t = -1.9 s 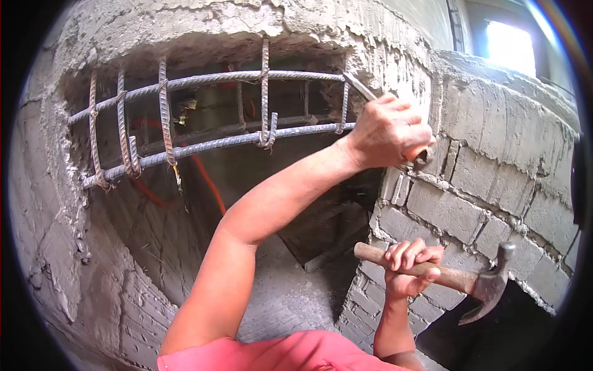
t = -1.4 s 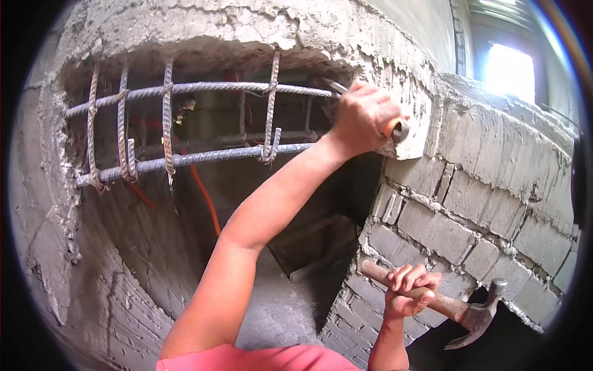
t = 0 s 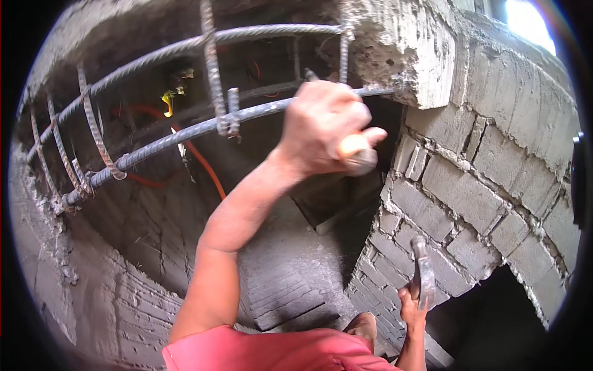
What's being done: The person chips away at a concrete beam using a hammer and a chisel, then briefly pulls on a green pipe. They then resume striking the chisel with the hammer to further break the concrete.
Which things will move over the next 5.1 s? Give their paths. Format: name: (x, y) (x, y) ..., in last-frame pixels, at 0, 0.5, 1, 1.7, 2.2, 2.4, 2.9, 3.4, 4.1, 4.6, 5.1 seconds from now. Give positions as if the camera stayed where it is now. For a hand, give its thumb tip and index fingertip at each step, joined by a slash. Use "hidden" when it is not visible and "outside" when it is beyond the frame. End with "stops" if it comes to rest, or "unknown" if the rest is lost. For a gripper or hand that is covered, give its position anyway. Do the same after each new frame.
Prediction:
steel chisel with orange grip: (339, 125) (332, 95) (344, 86) (488, 10) (472, 23) (497, 97) (483, 47) (476, 34) (466, 35) (465, 28) (465, 45)
claw hammer with wooden handle: (420, 278) (457, 261) (472, 263) (545, 231) hidden hidden (551, 230) hidden hidden hidden hidden
left hand: (377, 130)/(355, 124) (350, 86)/(343, 81) (384, 75)/(367, 80) unknown
right hand: (402, 286)/(405, 291) (456, 245)/(448, 260) (461, 278)/(458, 273) (547, 229)/(530, 223) unknown

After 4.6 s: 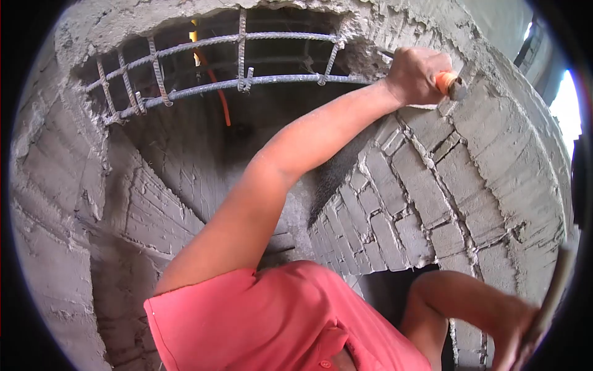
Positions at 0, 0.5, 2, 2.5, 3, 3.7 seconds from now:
steel chisel with orange grip: (424, 72) (422, 82) (418, 81) (419, 76) (413, 78) (409, 82)
claw hammer with wooden handle: hidden (541, 311) (463, 248) (426, 208) (416, 187) (441, 229)
left hand: (450, 78)/(440, 73) (449, 90)/(437, 85) (446, 87)/(432, 79) (447, 85)/(433, 77) (441, 89)/(429, 80) (438, 91)/(427, 82)

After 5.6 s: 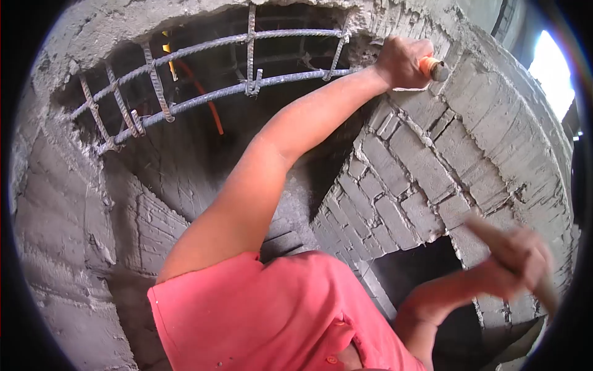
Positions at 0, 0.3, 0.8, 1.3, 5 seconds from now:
claw hammer with wooden handle: (519, 264) (438, 176) hidden hidden (528, 316)
right hand: (527, 267)/(523, 256) (445, 196)/(444, 200) unknown

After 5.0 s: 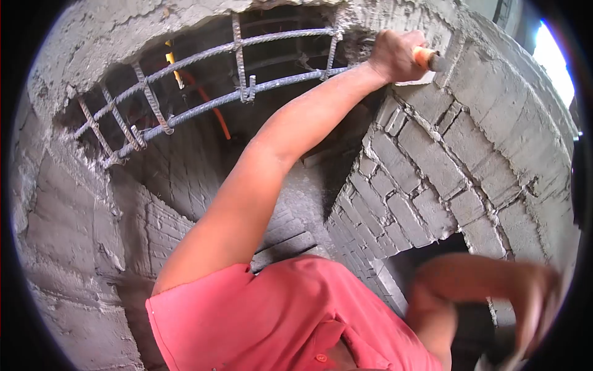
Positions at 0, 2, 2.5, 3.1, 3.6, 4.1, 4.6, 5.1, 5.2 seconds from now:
steel chisel with orange grip: (406, 51) (396, 66) (396, 63) (369, 95) (421, 96) (412, 84) (398, 87) stops
claw hammer with wooden handle: (533, 329) (417, 165) hidden (439, 237) (427, 227) (441, 221) (443, 223) (467, 233) (404, 175)
left hand: (435, 58)/(417, 50) (420, 75)/(410, 66) (419, 69)/(409, 61) (394, 111)/(380, 102) (443, 116)/(431, 104) (431, 98)/(422, 89) (417, 107)/(411, 97) (415, 101)/(412, 92) (414, 105)/(407, 96)
right hand: (536, 295)/(538, 296) (425, 176)/(427, 182) unknown

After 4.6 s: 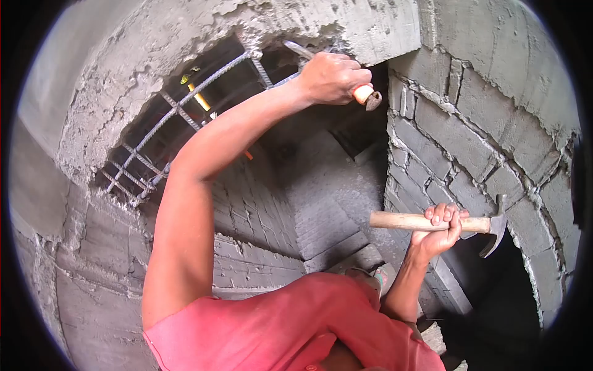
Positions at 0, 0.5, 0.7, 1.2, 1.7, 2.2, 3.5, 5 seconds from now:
claw hammer with wooden handle: (443, 224) (463, 242) (350, 177) (356, 176) (389, 195) (443, 232) (403, 217) (343, 182)
left hand: (370, 86)/(357, 79) (362, 81)/(351, 74) (362, 87)/(345, 81) (359, 84)/(346, 78) (356, 84)/(343, 77) (348, 88)/(343, 81) (341, 81)/(340, 74) (343, 85)/(341, 75)
right hand: (458, 211)/(461, 212) (482, 265)/(464, 252) (350, 178)/(352, 184) (393, 193)/(380, 201) (433, 204)/(434, 216) (443, 242)/(437, 235) (404, 204)/(407, 206) (326, 177)/(332, 179)

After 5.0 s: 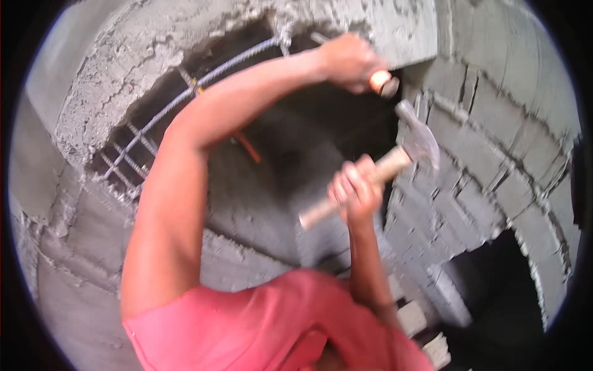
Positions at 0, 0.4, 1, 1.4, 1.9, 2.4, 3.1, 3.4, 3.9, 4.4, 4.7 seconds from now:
steel chisel with orange grip: (358, 65) (358, 60) (358, 61) (356, 81) (365, 114) (377, 78) (358, 95) (405, 96) (390, 34) (393, 15) (395, 17)
claw hammer with wooden handle: (372, 178) (456, 215) (366, 171) (456, 243) (416, 241) (454, 233) (478, 239) (483, 238) (472, 231) hidden (501, 139)
left hand: (373, 79)/(373, 69) (378, 74)/(377, 67) (368, 71)/(371, 65) (367, 91)/(366, 82) (402, 124)/(378, 113) (421, 87)/(400, 78) (391, 105)/(373, 101) (444, 104)/(418, 97) (439, 43)/(411, 30) (421, 4)/(407, 5) (430, 4)/(413, 8)
right hand: (354, 173)/(360, 175) (484, 219)/(476, 224) (388, 173)/(382, 181) (464, 225)/(462, 232) (402, 237)/(408, 241) (443, 222)/(447, 230) (472, 226)/(474, 235) (471, 233)/(474, 236) (474, 228)/(460, 230) unknown

